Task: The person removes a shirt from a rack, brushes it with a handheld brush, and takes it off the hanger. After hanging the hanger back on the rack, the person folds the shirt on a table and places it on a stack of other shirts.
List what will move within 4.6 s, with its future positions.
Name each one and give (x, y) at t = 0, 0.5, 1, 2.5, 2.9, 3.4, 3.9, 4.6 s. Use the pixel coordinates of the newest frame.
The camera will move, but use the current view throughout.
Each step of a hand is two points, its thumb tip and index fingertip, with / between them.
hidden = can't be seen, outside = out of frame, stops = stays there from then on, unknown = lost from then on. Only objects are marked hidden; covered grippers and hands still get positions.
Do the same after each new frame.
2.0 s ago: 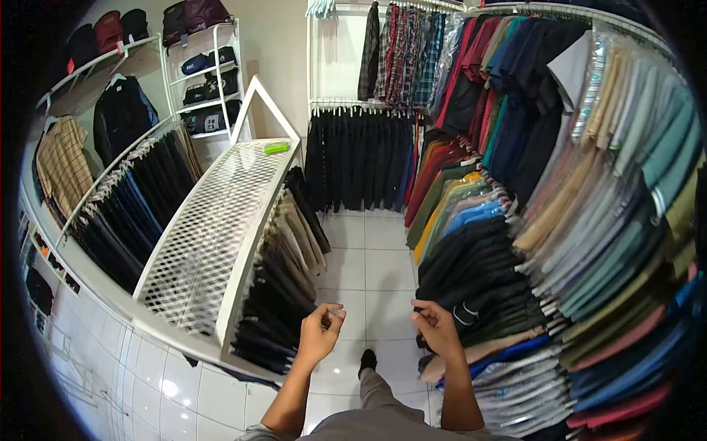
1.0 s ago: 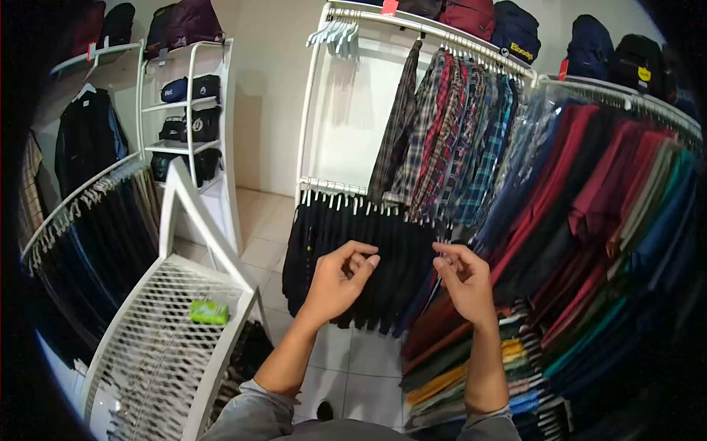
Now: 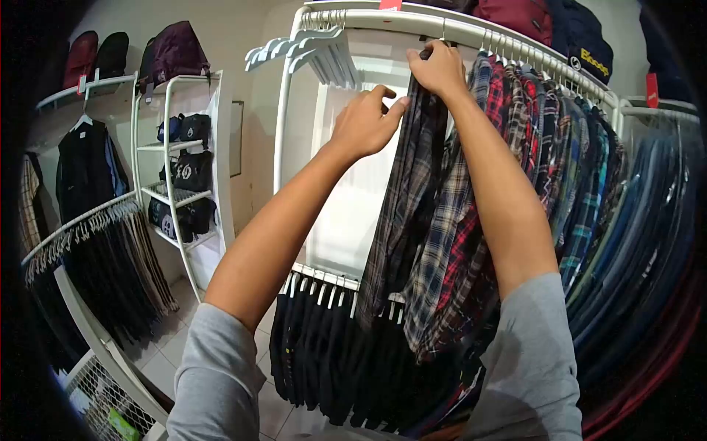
dark brown plaid shirt: (403, 182) (405, 193) (426, 185) outside hidden hidden hidden hidden
white hanger with red label: hidden (439, 41) (424, 30) outside hidden hidden hidden hidden
left hand: (407, 103)/(388, 97) (427, 139)/(417, 111) (422, 134)/(417, 131) unknown
right hand: (408, 53)/(428, 48) (432, 63)/(435, 70) (438, 44)/(444, 58) outside outside (125, 429)/(112, 405) unknown

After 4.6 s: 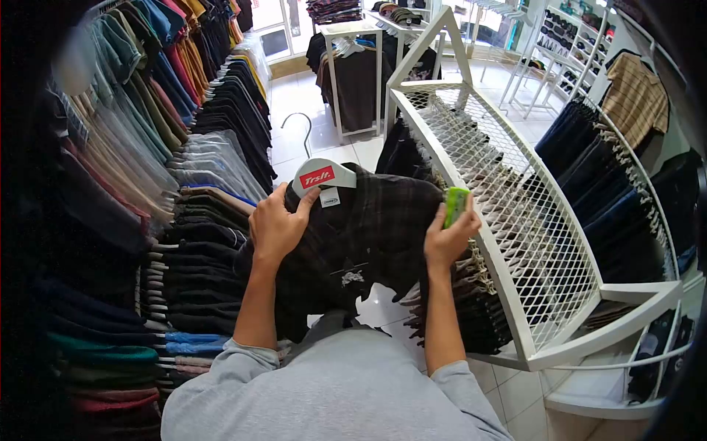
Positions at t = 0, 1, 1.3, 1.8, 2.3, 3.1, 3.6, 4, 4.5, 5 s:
dark brown plaid shirt: (359, 237) (320, 111) (308, 103) (308, 107) (307, 115) (312, 105) (307, 97) (302, 98) stops
white hanger with red label: (317, 176) (292, 93) (287, 91) (283, 96) (285, 102) (300, 96) (300, 76) stops
green handheld brush: (455, 206) (384, 102) (366, 96) (375, 98) (372, 102) (368, 109) (301, 129) (298, 141) (306, 122) (307, 105)
left hand: (317, 191)/(294, 195) (291, 96)/(283, 102) (285, 95)/(279, 104) (282, 98)/(279, 106) (284, 104)/(281, 110) (303, 100)/(307, 103) (296, 74)/(307, 85) (293, 71)/(305, 81) (293, 74)/(305, 86) (292, 75)/(303, 87)
right hand: (445, 205)/(473, 194) (374, 103)/(396, 94) (356, 100)/(376, 90) (362, 100)/(383, 93) (365, 103)/(383, 95) (358, 111)/(377, 104) (302, 137)/(305, 114) (302, 146)/(300, 127) (306, 132)/(306, 110) (300, 117)/(309, 98)

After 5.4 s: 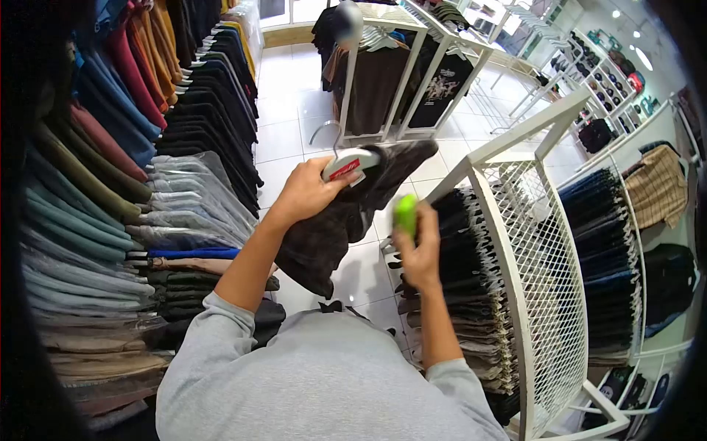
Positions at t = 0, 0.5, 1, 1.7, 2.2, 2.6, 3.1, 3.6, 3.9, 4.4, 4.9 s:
dark brown plaid shirt: (342, 215) (367, 223) (392, 240) (396, 240) (373, 258) (390, 267) (395, 230) (382, 228) (370, 224) (363, 213) (402, 241)
white hanger with red label: (347, 166) (340, 188) (365, 213) (364, 225) (402, 215) (412, 187) (381, 185) (364, 178) (360, 177) (338, 176) (380, 212)
green handheld brush: (405, 215) (485, 203) (465, 212) (467, 237) (441, 260) (416, 253) (478, 204) (458, 187) (434, 192) (461, 179) (486, 248)
left hand: (356, 172)/(349, 167) (353, 196)/(340, 181) (355, 213)/(361, 198) (354, 222)/(364, 211) (401, 226)/(407, 194) (429, 197)/(415, 179) (390, 184)/(395, 193) (367, 170)/(375, 185) (360, 168)/(367, 184) (337, 167)/(344, 187) (385, 207)/(384, 219)
right hand: (396, 231)/(411, 200) (475, 200)/(498, 195) (452, 215)/(481, 193) (459, 240)/(483, 225) (418, 286)/(429, 246) (390, 264)/(427, 233) (468, 200)/(497, 195) (442, 190)/(478, 179) (420, 197)/(457, 182) (446, 179)/(479, 171) (477, 241)/(504, 245)

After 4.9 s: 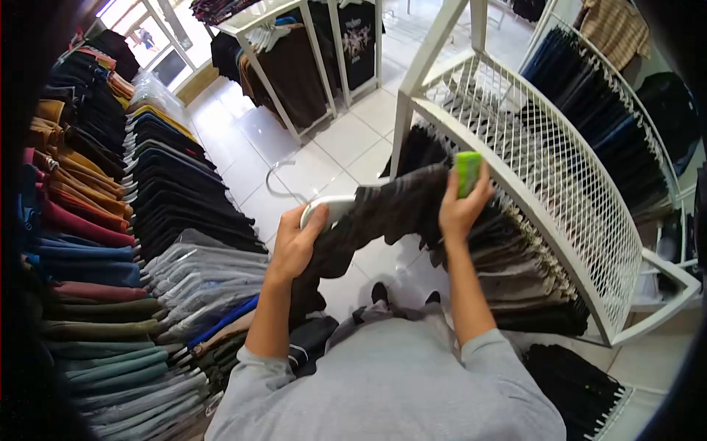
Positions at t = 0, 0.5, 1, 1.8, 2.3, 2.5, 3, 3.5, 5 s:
dark brown plaid shirt: (365, 223) (444, 235) (537, 324) (508, 347) (419, 271) (366, 265) (337, 203) (426, 207) (560, 185)
white hanger with red label: (326, 208) (401, 202) (527, 307) (513, 304) (400, 203) (357, 170) (355, 119) (448, 134) (593, 130)
green handheld brush: (467, 173) (408, 270) (618, 298) stops
left hand: (324, 203)/(338, 210) (399, 196)/(403, 212) (534, 315)/(530, 307) (525, 327)/(521, 314) (425, 237)/(389, 222) (347, 206)/(335, 185) (333, 134)/(319, 123) (417, 149)/(397, 128) (566, 118)/(553, 106)
right hand: (453, 172)/(484, 161) (404, 277)/(417, 253) (610, 298)/(628, 298) (528, 339)/(531, 319) (408, 292)/(421, 262) (411, 248)/(418, 215) (435, 166)/(448, 135) (509, 211)/(531, 195) (596, 147)/(601, 150)

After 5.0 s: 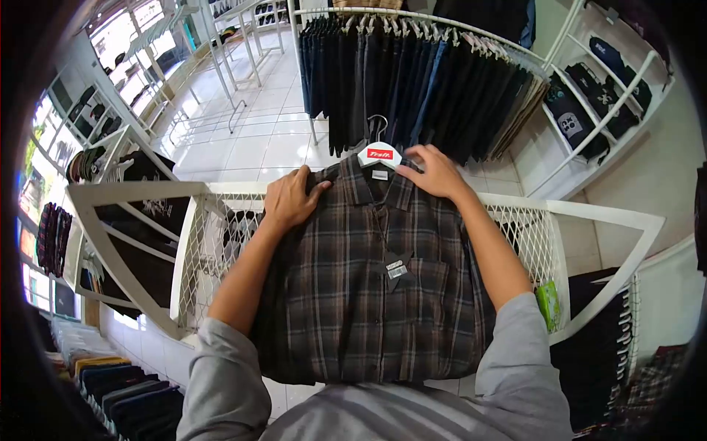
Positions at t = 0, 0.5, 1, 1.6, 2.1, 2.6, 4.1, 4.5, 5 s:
dark brown plaid shirt: (376, 276) (373, 274) (368, 276) (368, 276) (381, 284) (376, 291) (372, 298) (358, 348) (367, 358)
white hanger with red label: (380, 154) (378, 158) (374, 186) (369, 186) hidden hidden hidden hidden hidden
left hand: (329, 186)/(306, 182) (306, 164)/(299, 169) (317, 162)/(305, 174) (337, 154)/(333, 155) (334, 149)/(331, 150) (340, 248)/(323, 239) (358, 339)/(328, 339) (317, 386)/(299, 367) (329, 410)/(328, 398)
right hand: (399, 172)/(412, 158) (379, 171)/(378, 144) (371, 164)/(376, 158) (370, 177)/(368, 173) (344, 188)/(366, 202) (467, 234)/(480, 225) (406, 275)/(426, 279) (417, 324)/(439, 306) (363, 421)/(373, 410)

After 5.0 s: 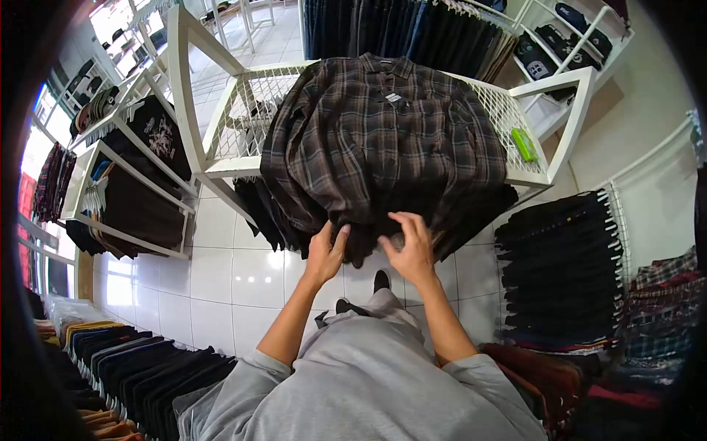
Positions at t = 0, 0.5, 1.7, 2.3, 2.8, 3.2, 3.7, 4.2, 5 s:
dark brown plaid shirt: (384, 149) (381, 159) (403, 158) (388, 147) (377, 138) (386, 127) (396, 135) (393, 131) (378, 141)
white hanger with red label: hidden hidden hidden hidden hidden (337, 179) (354, 183) (401, 196) (332, 180)
left hand: (348, 229)/(346, 224) (329, 217)/(334, 227) (353, 233)/(354, 217) (325, 187)/(322, 180) (306, 123)/(303, 81) (319, 171)/(332, 159) (315, 180)/(324, 162) (338, 175)/(342, 151) (338, 193)/(339, 190)
right hand: (383, 241)/(392, 214) (388, 260)/(386, 251) (422, 211)/(421, 212) (437, 212)/(422, 193) (418, 104)/(426, 78) (346, 180)/(358, 178) (344, 182)/(365, 178) (397, 219)/(415, 207) (344, 267)/(349, 256)

